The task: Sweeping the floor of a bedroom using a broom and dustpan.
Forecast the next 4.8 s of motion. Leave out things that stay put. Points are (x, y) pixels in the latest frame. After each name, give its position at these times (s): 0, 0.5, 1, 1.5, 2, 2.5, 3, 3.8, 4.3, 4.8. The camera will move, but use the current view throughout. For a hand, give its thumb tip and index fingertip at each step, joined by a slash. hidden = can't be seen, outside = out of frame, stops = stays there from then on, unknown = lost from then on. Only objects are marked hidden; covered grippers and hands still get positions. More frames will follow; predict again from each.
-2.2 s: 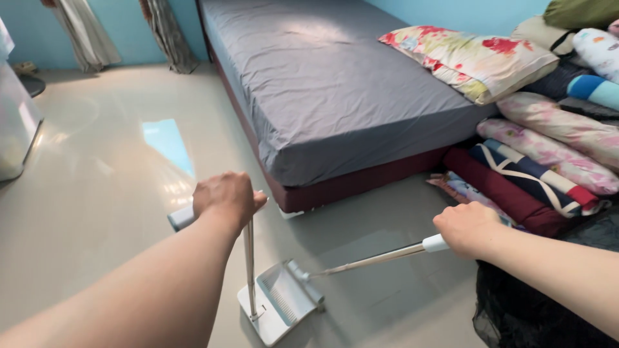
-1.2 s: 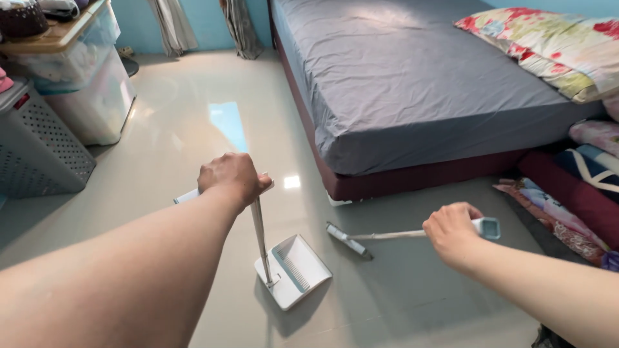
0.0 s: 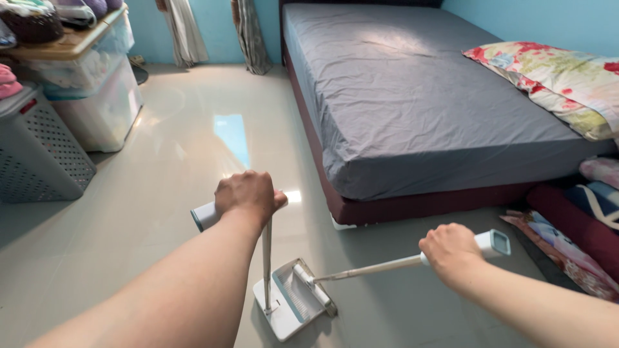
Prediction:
white long-handled dustpan: (284, 298) (288, 285) (248, 286) (208, 266) (185, 274) (190, 265) (172, 288) outside outside outside
white broom with metal handle: (382, 267) (378, 242) (366, 213) (326, 216) (300, 253) (297, 238) (299, 207) (207, 234) (139, 297) (151, 295)
left hand: (275, 195)/(262, 197) (261, 194)/(246, 199) (202, 187)/(183, 191) (179, 173)/(161, 176) (172, 169)/(161, 171) (169, 182)/(162, 183) (104, 206)/(91, 217) outside outside outside
right hand: (446, 256)/(441, 257) (426, 221)/(420, 219) (416, 204)/(408, 200) (364, 202)/(363, 206) (350, 251)/(351, 256) (347, 235)/(344, 233) (338, 191)/(336, 189) (247, 214)/(247, 207) (176, 264)/(179, 265) (204, 260)/(208, 244)

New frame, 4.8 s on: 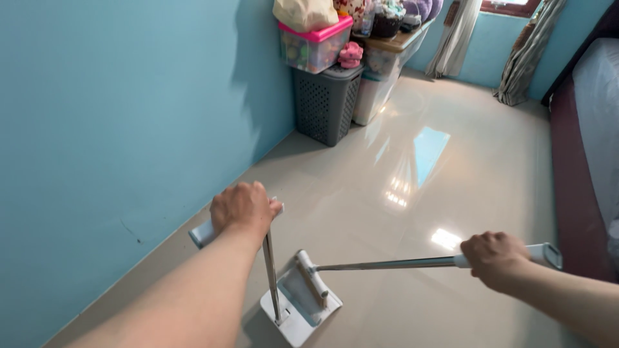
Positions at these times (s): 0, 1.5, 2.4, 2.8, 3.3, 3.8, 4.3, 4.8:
white long-handled dustpan: (293, 302) (252, 306) (170, 272) (175, 267) (184, 257) (222, 218) (228, 217) (230, 200)
white broom with metal handle: (406, 263) (352, 250) (299, 224) (284, 229) (306, 177) (330, 168) (313, 172) (308, 159)
left hand: (274, 203)/(261, 208) (205, 195)/(188, 200) (128, 173)/(118, 183) (128, 167)/(118, 177) (143, 159)/(124, 166) (186, 148)/(177, 155) (184, 148)/(172, 153) (175, 145)/(164, 156)
right hand: (472, 270)/(477, 258) (401, 248)/(412, 228) (334, 224)/(335, 223) (328, 225)/(340, 221) (334, 171)/(340, 164) (356, 164)/(357, 164) (335, 172)/(345, 155) (336, 149)/(342, 137)

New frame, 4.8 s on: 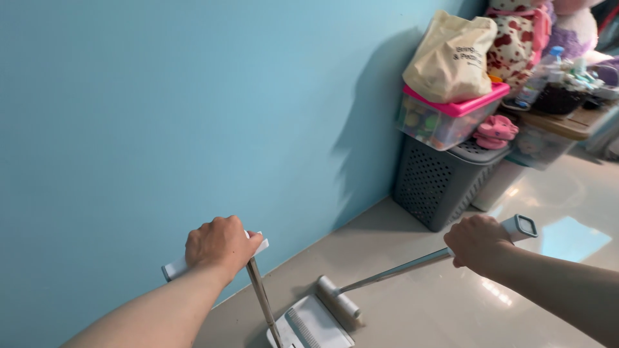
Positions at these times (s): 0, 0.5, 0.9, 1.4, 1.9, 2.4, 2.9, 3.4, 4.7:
white long-handled dustpan: (300, 327) outside outside outside outside outside outside outside outside
white broom with metal handle: (411, 265) (401, 248) (327, 272) (274, 297) (273, 305) (289, 288) (229, 332) outside outside
left hand: (250, 235)/(236, 246) (207, 253)/(193, 262) (113, 268)/(97, 275) (93, 269)/(80, 280) (91, 275)/(73, 281) (31, 285)/(12, 290) outside outside outside
right hand: (458, 265)/(471, 249) (437, 249)/(434, 241) (361, 275)/(353, 264) (306, 294)/(306, 283) (310, 306)/(320, 279) (323, 286)/(332, 260) (272, 308)/(279, 280) (161, 341)/(183, 306) outside/(200, 324)

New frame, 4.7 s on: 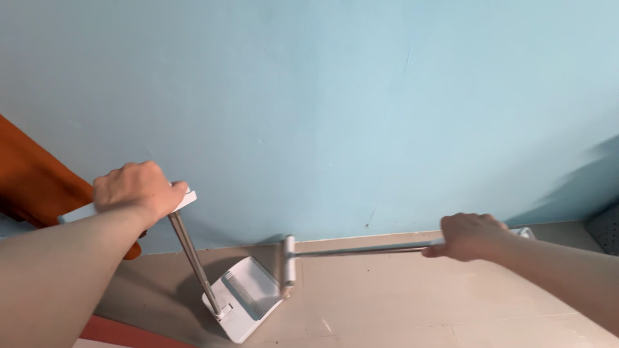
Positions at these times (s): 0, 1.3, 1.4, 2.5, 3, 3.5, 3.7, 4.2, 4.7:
white long-handled dustpan: (236, 298) (441, 279) (434, 276) (419, 265) (417, 268) (396, 281) (407, 283) (446, 273) (467, 280)
white broom with metal handle: (385, 248) (607, 315) (616, 313) (576, 298) (551, 315) outside (605, 345) outside (618, 287)
left hand: (177, 190)/(156, 204) (401, 148)/(378, 153) (410, 148)/(387, 153) (432, 156)/(415, 158) (443, 164)/(427, 167) (442, 167)/(423, 168) (452, 179)/(421, 170) (455, 180)/(429, 165) (472, 183)/(445, 169)
right hand: (422, 255)/(458, 246) outside outside outside outside outside outside outside outside

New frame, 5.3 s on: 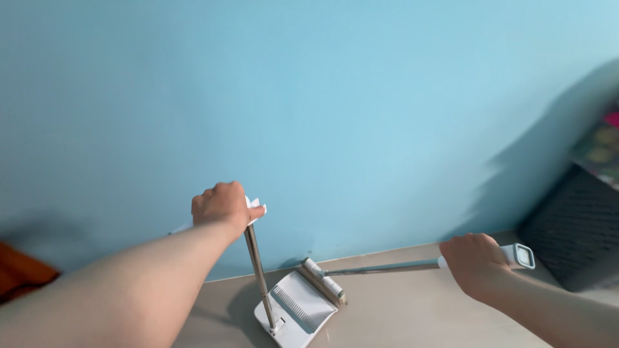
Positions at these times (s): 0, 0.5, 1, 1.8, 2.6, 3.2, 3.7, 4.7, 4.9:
white long-handled dustpan: (289, 308) (134, 346) outside outside outside outside outside outside outside
white broom with metal handle: (401, 267) (272, 270) (187, 275) (148, 281) (114, 286) (60, 329) outside outside outside
left hand: (262, 212)/(238, 214) (93, 225)/(64, 232) outside outside outside outside outside outside outside
right hand: (472, 270)/(465, 269) (331, 260)/(328, 254) (247, 260)/(246, 256) (206, 262)/(203, 257) (166, 264)/(165, 251) (121, 311)/(127, 293) outside/(27, 320) outside outside

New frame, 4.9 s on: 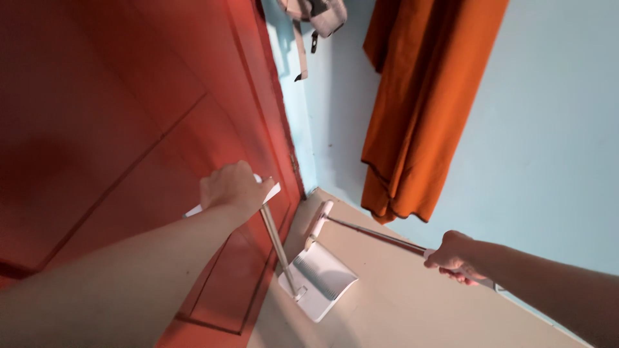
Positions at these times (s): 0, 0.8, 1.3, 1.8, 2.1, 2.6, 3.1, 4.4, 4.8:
white long-handled dustpan: (311, 280) (297, 261) (300, 262) (305, 266) (307, 265) (314, 272) (320, 275) (353, 302) (400, 334)
white broom with metal handle: (392, 240) (359, 228) (354, 207) (362, 213) (374, 221) (401, 234) (439, 264) (516, 312) (567, 332)
red door: (145, 140) (125, 114) (140, 130) stops
left hand: (272, 182)/(251, 189) (279, 178)/(265, 183) (280, 178)/(268, 186) (283, 178)/(269, 185) (283, 177)/(266, 185) (283, 176)/(261, 178) (284, 175)/(263, 182) (326, 190)/(310, 192) (381, 196)/(360, 206)
right hand: (429, 266)/(441, 266) (409, 263)/(415, 264) (387, 224)/(397, 224) (398, 225)/(412, 234) (412, 235)/(428, 245) (445, 253)/(468, 267) (496, 299)/(532, 319) outside outside

